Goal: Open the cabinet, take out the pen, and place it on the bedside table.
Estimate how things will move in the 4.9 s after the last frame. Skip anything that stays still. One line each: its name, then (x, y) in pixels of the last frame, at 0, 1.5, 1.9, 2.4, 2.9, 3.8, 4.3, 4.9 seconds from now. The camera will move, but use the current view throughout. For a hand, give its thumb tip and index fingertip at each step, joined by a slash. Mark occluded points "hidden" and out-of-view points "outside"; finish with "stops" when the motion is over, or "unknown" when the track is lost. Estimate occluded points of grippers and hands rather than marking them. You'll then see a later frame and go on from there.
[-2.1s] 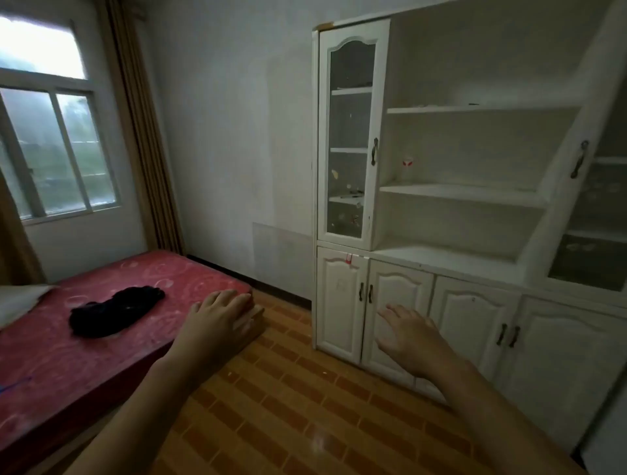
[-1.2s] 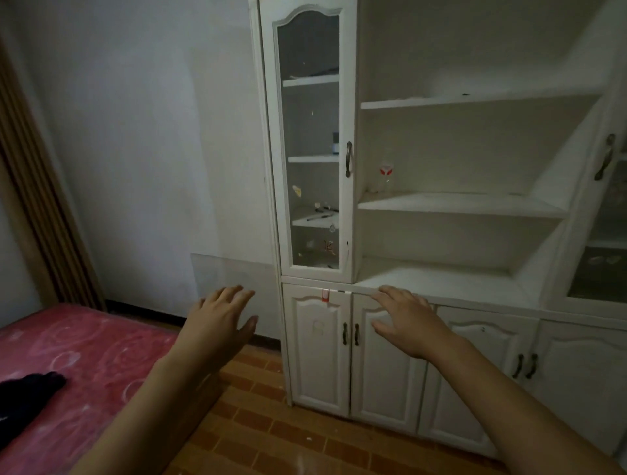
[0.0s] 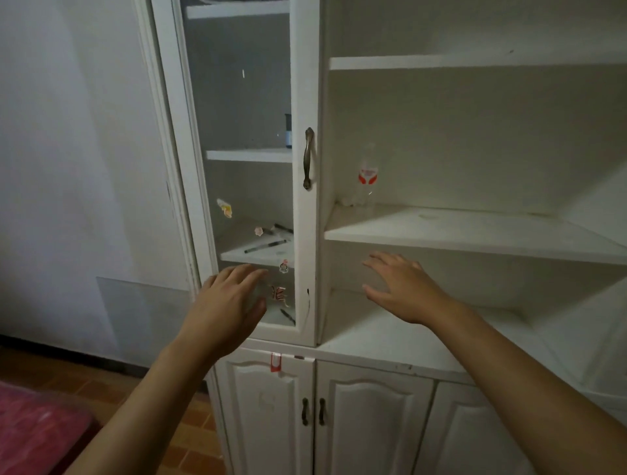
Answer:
white glass-panel cabinet door: (250, 142) (259, 145) (255, 141) (251, 143) (225, 145) (168, 159) (127, 156) (101, 159)
left hand: (266, 300)/(265, 269) (320, 185)/(304, 178) (307, 172)/(301, 175) (302, 174)/(293, 175) (266, 184)/(253, 182) (202, 273)/(180, 256) (127, 314)/(98, 298) (76, 325)/(52, 305)
right hand: (363, 284)/(364, 257) (348, 232)/(350, 226) (350, 228)/(351, 227) (352, 223)/(344, 216) (291, 225)/(283, 177) (212, 265)/(196, 208) (168, 293)/(140, 254) (165, 309)/(140, 278)

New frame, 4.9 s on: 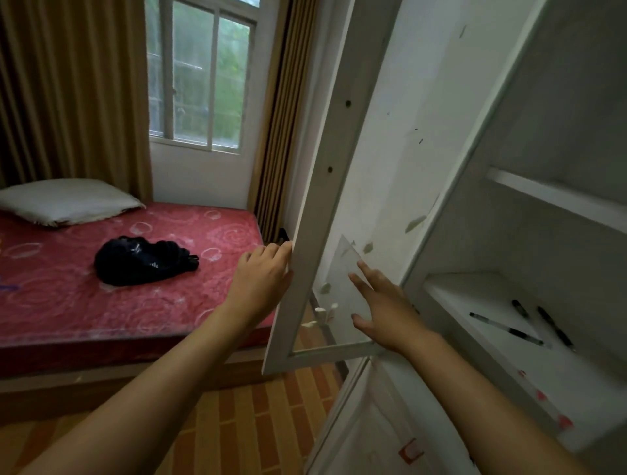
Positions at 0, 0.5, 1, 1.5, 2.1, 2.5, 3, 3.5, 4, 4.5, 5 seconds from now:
white glass-panel cabinet door: (397, 147) (381, 239) stops
black pen and white pen pair: (466, 428) (466, 428) (466, 428) (466, 428) (466, 428) (467, 434) (445, 427) (442, 423) (434, 431) (425, 425) (418, 422)
left hand: (289, 273)/(288, 248) (332, 346)/(328, 317) (423, 421)/(417, 382) (427, 410)/(427, 383) (425, 420)/(428, 405) (419, 419)/(426, 407) (417, 414)/(422, 403) (420, 413)/(426, 395) (424, 416)/(428, 404) (417, 414)/(418, 406) (420, 416)/(411, 406)
right hand: (349, 312)/(352, 269) (409, 399)/(409, 354) (470, 466)/(471, 417) (446, 436)/(461, 412) (453, 436)/(472, 431) (462, 438)/(478, 443) (445, 434)/(446, 426) (438, 424)/(448, 414) (437, 433)/(445, 428) (435, 428)/(437, 419) (425, 421)/(426, 414)

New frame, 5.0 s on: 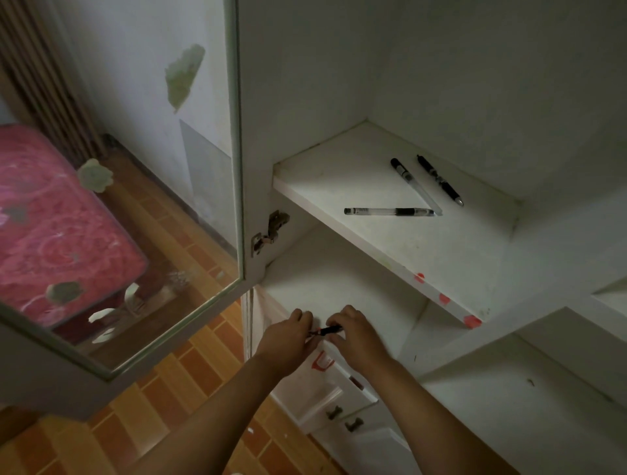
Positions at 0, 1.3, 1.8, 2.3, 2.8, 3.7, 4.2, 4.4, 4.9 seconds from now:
black pen and white pen pair: (321, 332) (307, 338) (289, 300) (298, 232) (331, 207) (308, 196) (302, 205) (305, 198) (305, 194)
bunch of three black and clear pens: (415, 192) (415, 192) (415, 192) (415, 192) (415, 192) (397, 174) (380, 193) (381, 193) (375, 205)
left hand: (320, 333)/(309, 325) (313, 336)/(305, 324) (297, 303)/(289, 291) (305, 239)/(296, 228) (337, 213)/(322, 205) (315, 199)/(299, 195) (309, 208)/(297, 204) (311, 203)/(295, 202) (311, 199)/(296, 198)
right hand: (327, 333)/(327, 323) (323, 333)/(320, 318) (322, 308)/(324, 278) (344, 259)/(348, 223) (385, 198)/(415, 178) (372, 178)/(409, 157) (376, 196)/(383, 194) (374, 201)/(389, 197) (372, 208)/(388, 214)

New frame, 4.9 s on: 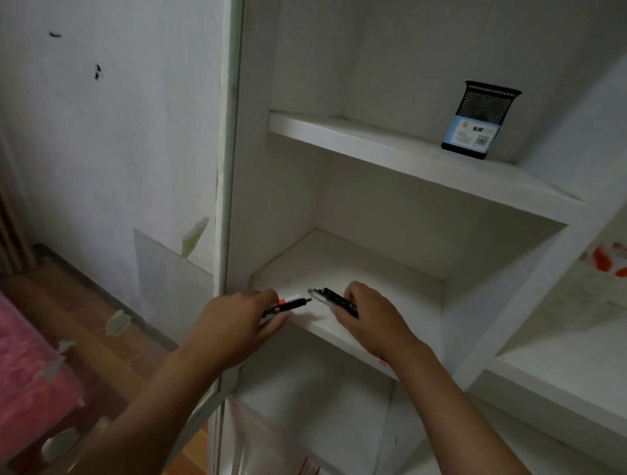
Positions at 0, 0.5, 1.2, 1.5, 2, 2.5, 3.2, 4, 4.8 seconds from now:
black pen and white pen pair: (283, 306) (282, 316) (272, 371) outside outside hidden hidden hidden hidden
bunch of three black and clear pens: (336, 301) (342, 293) (348, 339) (342, 423) outside hidden hidden hidden hidden
left hand: (289, 310)/(273, 307) (286, 320)/(274, 316) (279, 380)/(266, 362) outside unknown
right hand: (335, 306)/(348, 309) (342, 301)/(351, 307) (343, 348)/(365, 362) (344, 453)/(366, 453) outside unknown

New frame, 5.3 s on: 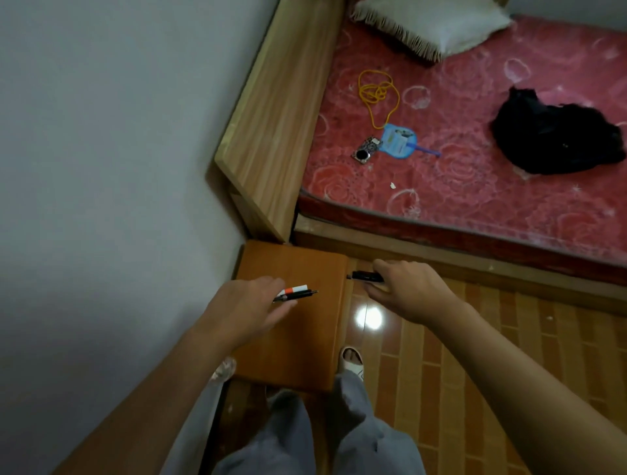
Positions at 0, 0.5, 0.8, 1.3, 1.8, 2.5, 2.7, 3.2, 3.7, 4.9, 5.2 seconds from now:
black pen and white pen pair: (292, 294) (311, 285) (311, 284) (315, 278) (311, 278) (319, 274) (317, 274) (316, 274) (317, 271) stops
bunch of three black and clear pens: (366, 277) (352, 266) (337, 270) (312, 262) (317, 263) stops
left hand: (295, 300)/(284, 292) (308, 288)/(307, 285) (308, 285)/(308, 284) (312, 278)/(313, 274) (304, 282)/(304, 268) (312, 278)/(312, 267) (303, 278)/(302, 262) (304, 276)/(302, 263) (308, 273)/(305, 253) (304, 272)/(310, 258) (305, 273)/(310, 257)
right hand: (362, 281)/(378, 279) (357, 270)/(358, 267) (343, 274)/(340, 268) (320, 268)/(314, 258) (326, 271)/(324, 257) (333, 275)/(323, 255) (335, 272)/(327, 255) (332, 266)/(326, 254) (324, 278)/(325, 253) (328, 272)/(330, 253) (327, 271)/(329, 253)

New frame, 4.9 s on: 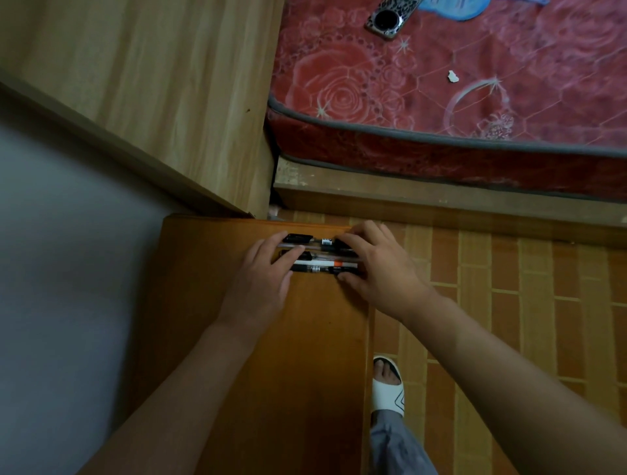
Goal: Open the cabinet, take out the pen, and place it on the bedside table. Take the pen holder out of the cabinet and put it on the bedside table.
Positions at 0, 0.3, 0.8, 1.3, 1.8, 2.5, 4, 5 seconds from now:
black pen and white pen pair: (319, 266) (319, 266) (316, 275) (319, 275) (319, 270) (319, 267) (323, 268) (354, 295)
bunch of three black and clear pens: (319, 248) (319, 249) (320, 252) (323, 252) (323, 254) (323, 252) (326, 251) (355, 266)
left hand: (287, 275)/(296, 245) (290, 278)/(296, 243) (291, 277)/(290, 236) (306, 277)/(298, 229) (306, 276)/(301, 240) (296, 274)/(296, 236) (305, 279)/(307, 243) (296, 290)/(293, 213)
right hand: (339, 272)/(338, 230) (337, 271)/(336, 229) (345, 279)/(341, 229) (342, 283)/(344, 232) (342, 275)/(341, 237) (341, 273)/(341, 236) (339, 276)/(342, 234) (510, 317)/(525, 225)

